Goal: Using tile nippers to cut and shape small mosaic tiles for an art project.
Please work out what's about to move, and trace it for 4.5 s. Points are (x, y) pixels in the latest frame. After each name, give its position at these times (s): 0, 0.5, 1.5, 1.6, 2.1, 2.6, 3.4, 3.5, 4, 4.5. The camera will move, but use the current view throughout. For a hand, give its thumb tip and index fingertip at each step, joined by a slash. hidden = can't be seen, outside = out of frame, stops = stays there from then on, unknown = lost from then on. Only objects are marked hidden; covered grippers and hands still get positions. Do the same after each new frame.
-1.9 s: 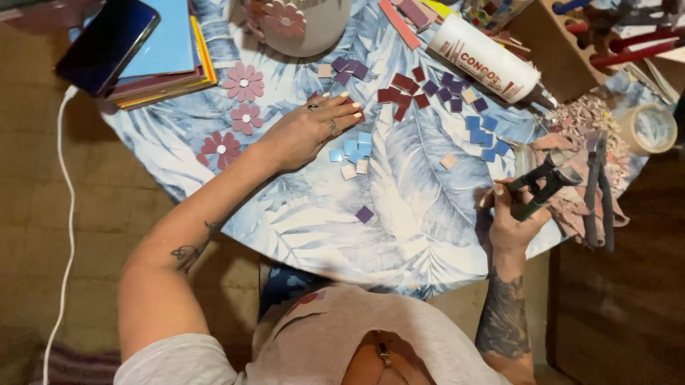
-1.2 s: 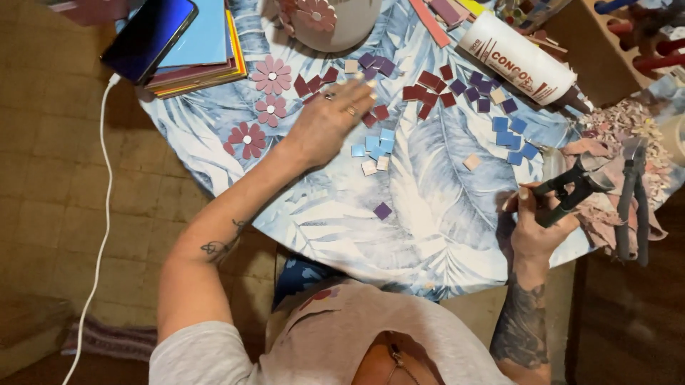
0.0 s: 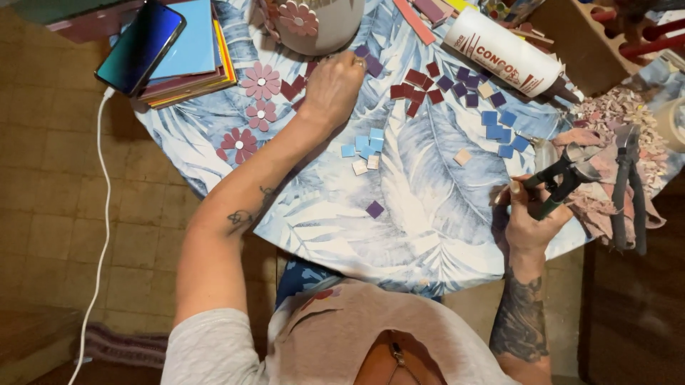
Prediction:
green-handled tile nippers: (558, 182) (559, 181) (535, 162) (497, 142) (443, 152) (426, 139) (424, 145) stops
single dark purple tile: (375, 210) (375, 210) hidden hidden (388, 138) (380, 133) (385, 136) (386, 136) (389, 140) (388, 142)
left hand: (348, 72)/(352, 74) (378, 190)/(402, 165) (377, 212)/(371, 213) (385, 194)/(381, 188) (384, 140)/(386, 122) (373, 131)/(372, 116) (381, 138)/(384, 125) (381, 138)/(384, 128) (385, 145)/(389, 130) (386, 146)/(389, 132)
right hand: (516, 181)/(513, 182) (518, 180)/(513, 183) (494, 167)/(506, 151) (481, 159)/(486, 147) (464, 170)/(460, 149) (450, 149)/(452, 127) (443, 158)/(448, 138) (444, 157)/(449, 141) (448, 161)/(452, 147) (448, 162)/(451, 147)

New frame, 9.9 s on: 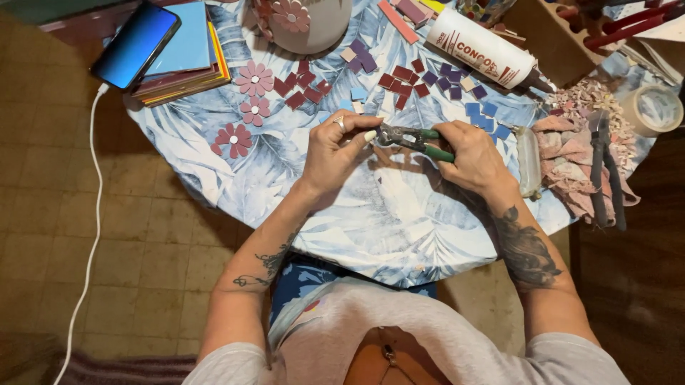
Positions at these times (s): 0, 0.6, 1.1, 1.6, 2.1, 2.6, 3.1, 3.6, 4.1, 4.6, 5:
right hand: (430, 149)/(432, 135) (429, 150)/(431, 128) (435, 146)/(443, 141) (431, 147)/(433, 131) (432, 145)/(437, 138) (428, 148)/(433, 132) (430, 148)/(435, 133) (438, 149)/(446, 144) (428, 149)/(431, 130) (431, 149)/(432, 133) (430, 152)/(432, 140)

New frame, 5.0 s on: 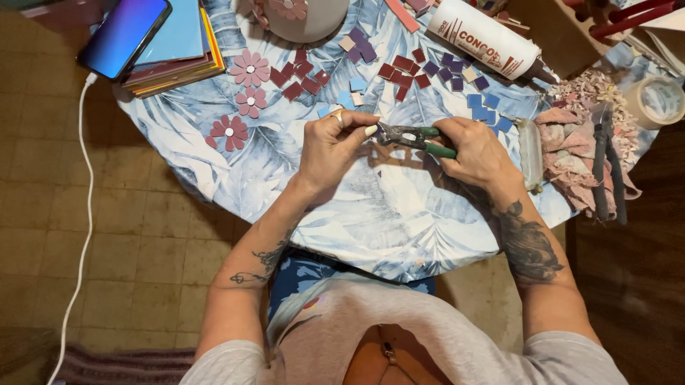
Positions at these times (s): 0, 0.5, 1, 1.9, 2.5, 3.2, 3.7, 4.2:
left hand: (369, 130)/(376, 120) (370, 128)/(377, 118) (366, 127)/(375, 116) (369, 121)/(372, 131) (375, 124)/(373, 140) (377, 126)/(376, 142) stops

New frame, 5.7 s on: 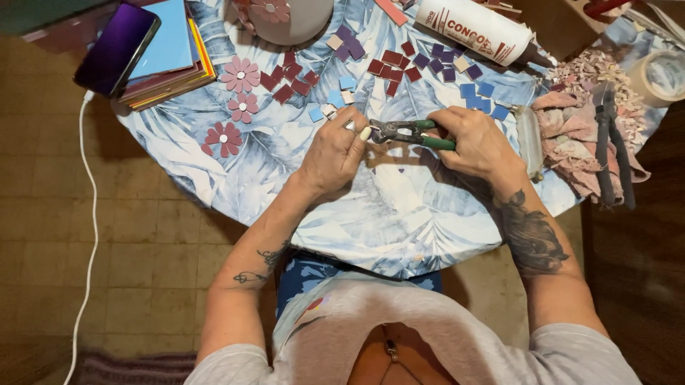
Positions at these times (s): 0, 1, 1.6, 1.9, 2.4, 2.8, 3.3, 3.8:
left hand: (367, 131)/(365, 141) (368, 129)/(372, 141) (369, 127)/(369, 141) (368, 129)/(368, 142) (362, 122)/(364, 140) (365, 127)/(362, 140) (348, 120)/(352, 111) (360, 133)/(367, 121)
right hand: (427, 136)/(426, 122) (428, 135)/(428, 119) (427, 136)/(427, 119) (427, 135)/(431, 127) (424, 135)/(423, 115) (427, 131)/(428, 110) (421, 143)/(420, 121) (423, 150)/(421, 127)

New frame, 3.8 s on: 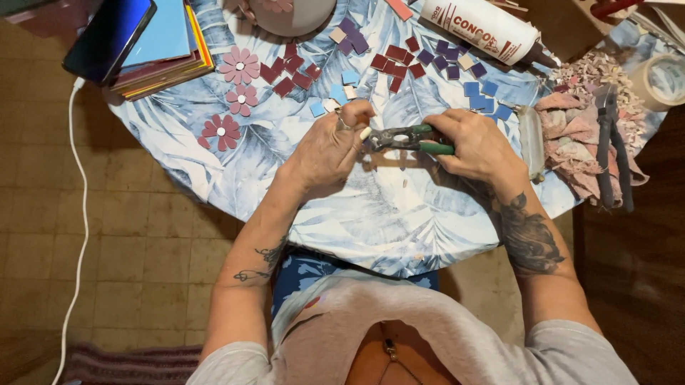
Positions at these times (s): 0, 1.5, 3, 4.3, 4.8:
left hand: (365, 127)/(372, 116) (368, 116)/(364, 137) (367, 118)/(362, 138) (366, 115)/(366, 131) (368, 114)/(369, 129)

